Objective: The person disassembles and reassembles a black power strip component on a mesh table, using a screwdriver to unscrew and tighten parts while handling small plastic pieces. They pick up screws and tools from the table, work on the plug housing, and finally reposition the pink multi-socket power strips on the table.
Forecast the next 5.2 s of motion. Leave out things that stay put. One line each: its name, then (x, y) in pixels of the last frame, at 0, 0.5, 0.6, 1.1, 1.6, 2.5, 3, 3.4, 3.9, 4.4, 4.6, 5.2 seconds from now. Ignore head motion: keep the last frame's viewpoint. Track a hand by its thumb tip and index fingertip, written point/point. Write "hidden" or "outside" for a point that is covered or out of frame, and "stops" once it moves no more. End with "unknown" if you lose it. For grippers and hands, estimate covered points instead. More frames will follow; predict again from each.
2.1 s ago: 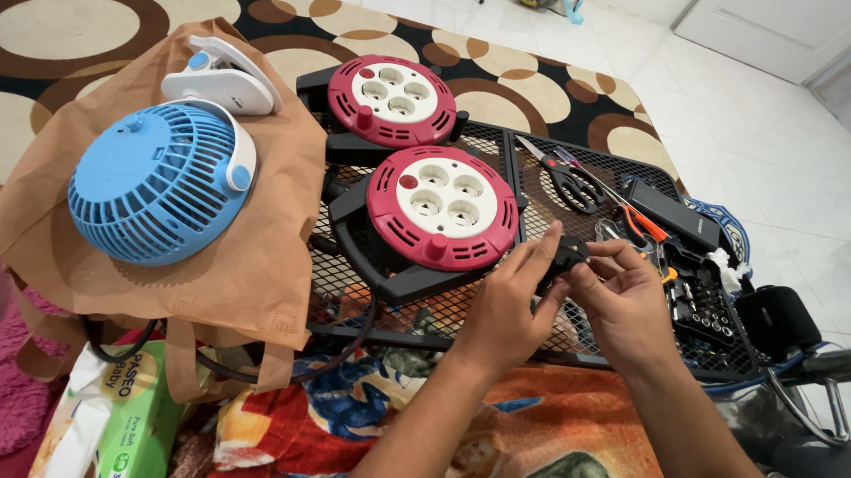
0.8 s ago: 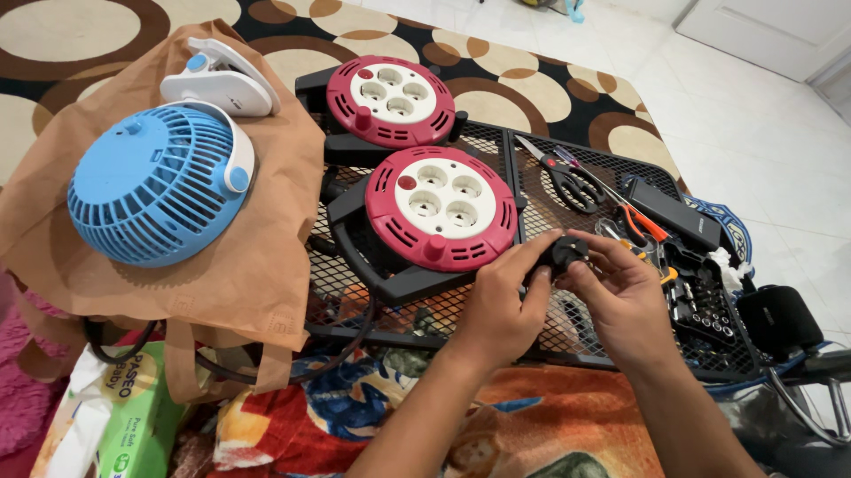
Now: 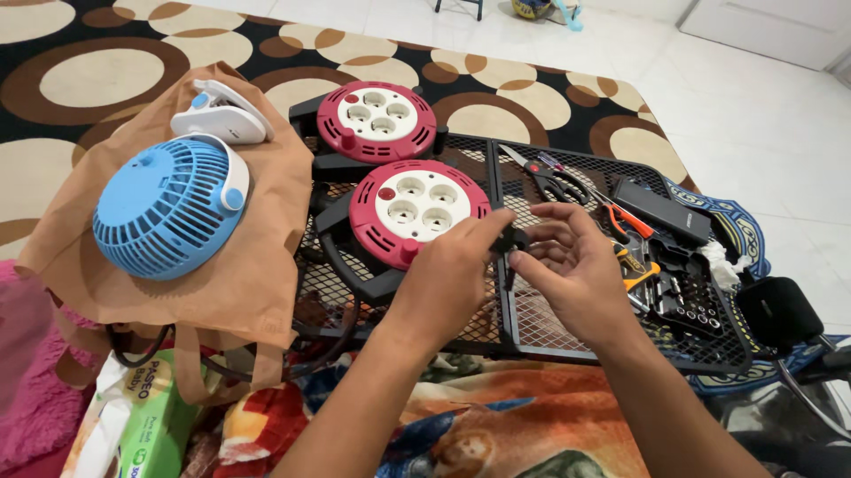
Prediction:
black plug body with metal pins: (507, 240) (527, 233) (541, 237) (578, 252) (509, 222) (514, 218) (476, 233) (461, 233) (470, 238) (469, 230) stops
black plug cover half: (520, 243) (555, 285) (551, 290) (540, 297) (530, 303) (555, 300) (560, 307) (565, 313) stops
left hand: (481, 258)/(506, 214) (514, 255)/(530, 209) (520, 259)/(541, 214) (549, 277)/(581, 225) (500, 243)/(512, 202) (521, 232)/(519, 198) (485, 248)/(479, 221) (466, 253)/(460, 212) (475, 251)/(468, 215) (474, 245)/(468, 204) (478, 245)/(476, 201) (488, 239)/(475, 207)
right hand: (516, 260)/(530, 213) (535, 299)/(541, 270) (533, 309)/(539, 275) (525, 325)/(529, 282) (501, 322)/(514, 286) (541, 310)/(550, 277) (489, 276)/(482, 267) (477, 263)/(476, 264) (489, 254)/(490, 259) (483, 256)/(490, 249) (483, 253)/(487, 246) (488, 247)/(480, 245)

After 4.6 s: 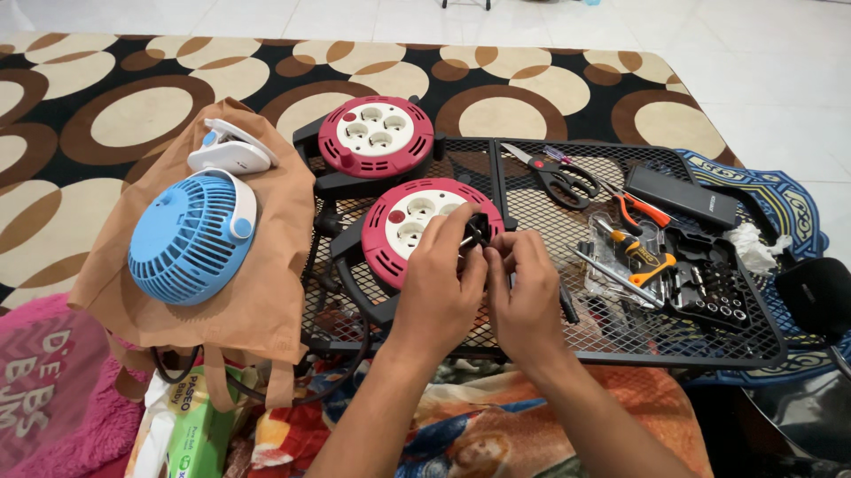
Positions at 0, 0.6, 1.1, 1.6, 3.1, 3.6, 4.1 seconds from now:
black plug body with metal pins: (476, 230) (478, 230) (481, 227) (486, 230) (488, 224) (502, 223) (498, 224)
black plug cover half: (568, 307) (568, 307) hidden hidden (562, 286) (551, 285) (550, 247)
left hand: (478, 247)/(472, 203) (488, 240)/(473, 208) (489, 234)/(480, 209) (486, 250)/(478, 197) (503, 237)/(489, 206) (512, 237)/(502, 206) (508, 241)/(497, 209)
right hand: (488, 252)/(492, 246) (496, 245)/(489, 243) (498, 253)/(489, 244) (503, 253)/(497, 245) (556, 301)/(563, 274) (555, 305)/(547, 271) (549, 262)/(553, 223)

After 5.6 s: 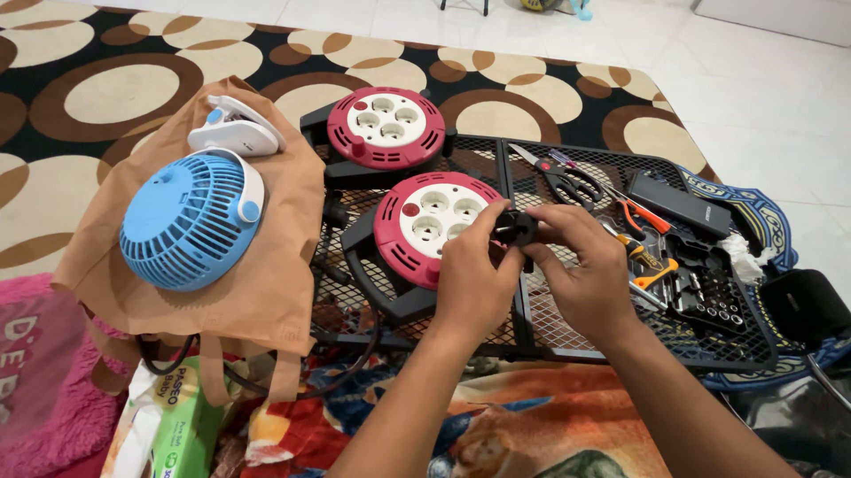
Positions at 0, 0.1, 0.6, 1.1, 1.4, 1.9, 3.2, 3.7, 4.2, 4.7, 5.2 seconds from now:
black plug body with metal pins: (512, 227) (512, 227) (509, 228) (510, 222) (514, 228) (468, 239) (498, 244) (540, 232) (549, 231) (545, 237) (562, 244)
black plug cover half: (527, 234) (527, 234) (523, 236) (524, 228) (526, 239) (481, 247) (507, 249) hidden hidden hidden hidden
left hand: (519, 243)/(508, 202) (516, 245)/(508, 202) (504, 252)/(506, 205) (527, 224)/(519, 207) (521, 231)/(520, 209) (472, 245)/(481, 220) (501, 252)/(514, 223) (541, 268)/(525, 210) (531, 281)/(530, 247) (534, 267)/(523, 239) (531, 273)/(538, 254)
right hand: (530, 245)/(530, 210) (530, 245)/(530, 211) (523, 247)/(521, 210) (523, 252)/(523, 209) (523, 263)/(509, 246) (483, 285)/(475, 264) (495, 279)/(484, 270) (532, 269)/(513, 260) (540, 264)/(520, 261) (540, 261)/(531, 242) (587, 257)/(562, 225)

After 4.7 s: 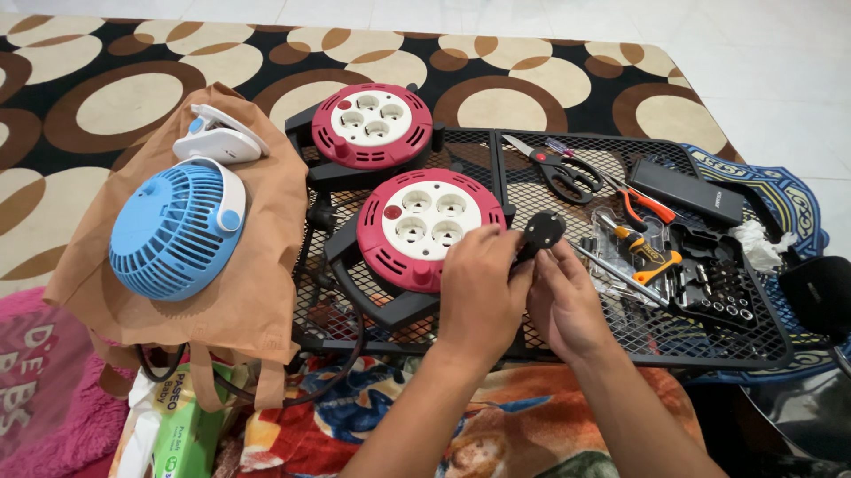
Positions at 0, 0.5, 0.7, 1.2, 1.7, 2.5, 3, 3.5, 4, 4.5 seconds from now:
black plug body with metal pins: (544, 230) (562, 237) (567, 241) (565, 247) (541, 251) (551, 260) (584, 263) (589, 256) (580, 258) (579, 259)
left hand: (530, 262)/(519, 234) (529, 269)/(536, 248) (528, 271)/(539, 253) (548, 278)/(542, 260) (547, 270)/(526, 239) (552, 274)/(547, 231) (572, 283)/(570, 225) (569, 284)/(562, 222) (571, 273)/(563, 235) (572, 273)/(558, 231)
right hand: (541, 255)/(532, 235) (588, 250)/(563, 217) (593, 249)/(569, 224) (590, 240)/(568, 239) (559, 254)/(551, 239) (613, 243)/(616, 232) (625, 256)/(626, 244) (635, 251)/(637, 243) (632, 267)/(629, 261) (615, 280)/(613, 269)

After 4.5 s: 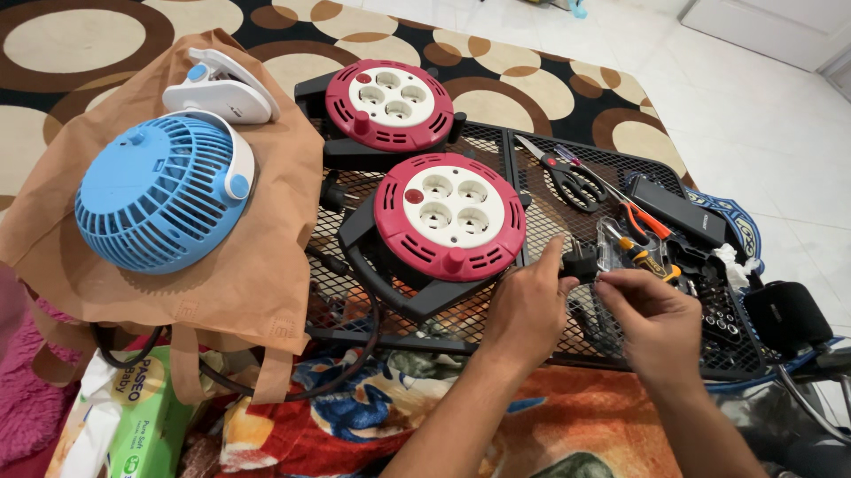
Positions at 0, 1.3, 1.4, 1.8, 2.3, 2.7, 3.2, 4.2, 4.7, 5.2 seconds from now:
black plug body with metal pins: (580, 266) (544, 257) (543, 258) (555, 263) (562, 263) (560, 263) (562, 263) (563, 263) (554, 264) (539, 264)
left hand: (572, 278)/(561, 237) (542, 274)/(532, 245) (541, 276)/(530, 246) (548, 282)/(543, 250) (557, 283)/(549, 252) (556, 282)/(549, 252) (556, 282)/(550, 255) (561, 278)/(550, 252) (551, 279)/(544, 253) (535, 279)/(529, 252)
right hand: (605, 289)/(604, 278) (552, 278)/(556, 273) (552, 279)/(555, 276) (558, 285)/(561, 283) (567, 286)/(569, 284) (564, 285)/(566, 282) (565, 285)/(567, 280) (567, 281)/(579, 271) (557, 282)/(569, 274) (541, 283)/(552, 275)

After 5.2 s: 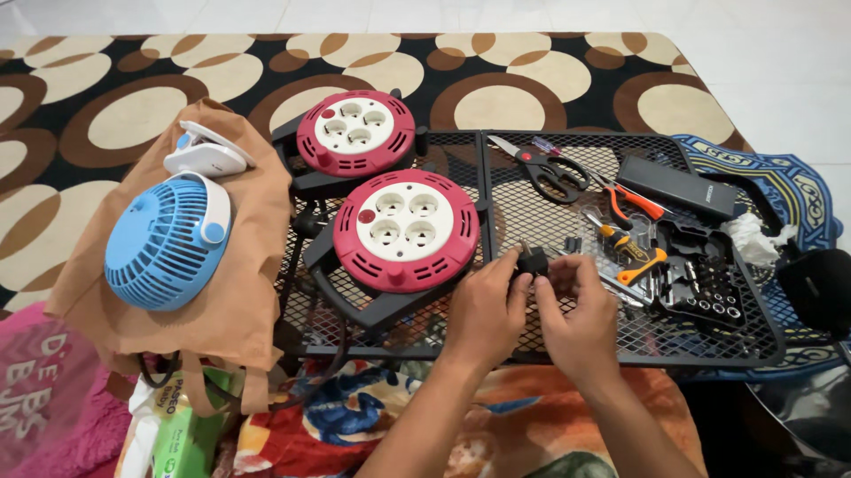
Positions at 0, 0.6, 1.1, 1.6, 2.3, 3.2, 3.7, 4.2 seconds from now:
black plug body with metal pins: (533, 260) (537, 253) (553, 248) (566, 246) (567, 247) (551, 254) (530, 258) (527, 255)
silver screwdriver: (622, 287) (601, 270) (634, 301) (594, 301) (599, 297) (595, 298) (568, 288) (560, 282)
left hand: (527, 276)/(521, 250) (532, 268)/(525, 240) (551, 264)/(541, 235) (561, 263)/(551, 238) (562, 268)/(552, 238) (545, 271)/(539, 242) (522, 276)/(518, 243) (521, 273)/(516, 244)
right hand: (540, 279)/(552, 270) (614, 283)/(623, 266) (667, 317)/(666, 298) (639, 319)/(634, 294) (644, 313)/(638, 294) (622, 310)/(630, 310) (593, 293)/(605, 305) (581, 296)/(593, 300)

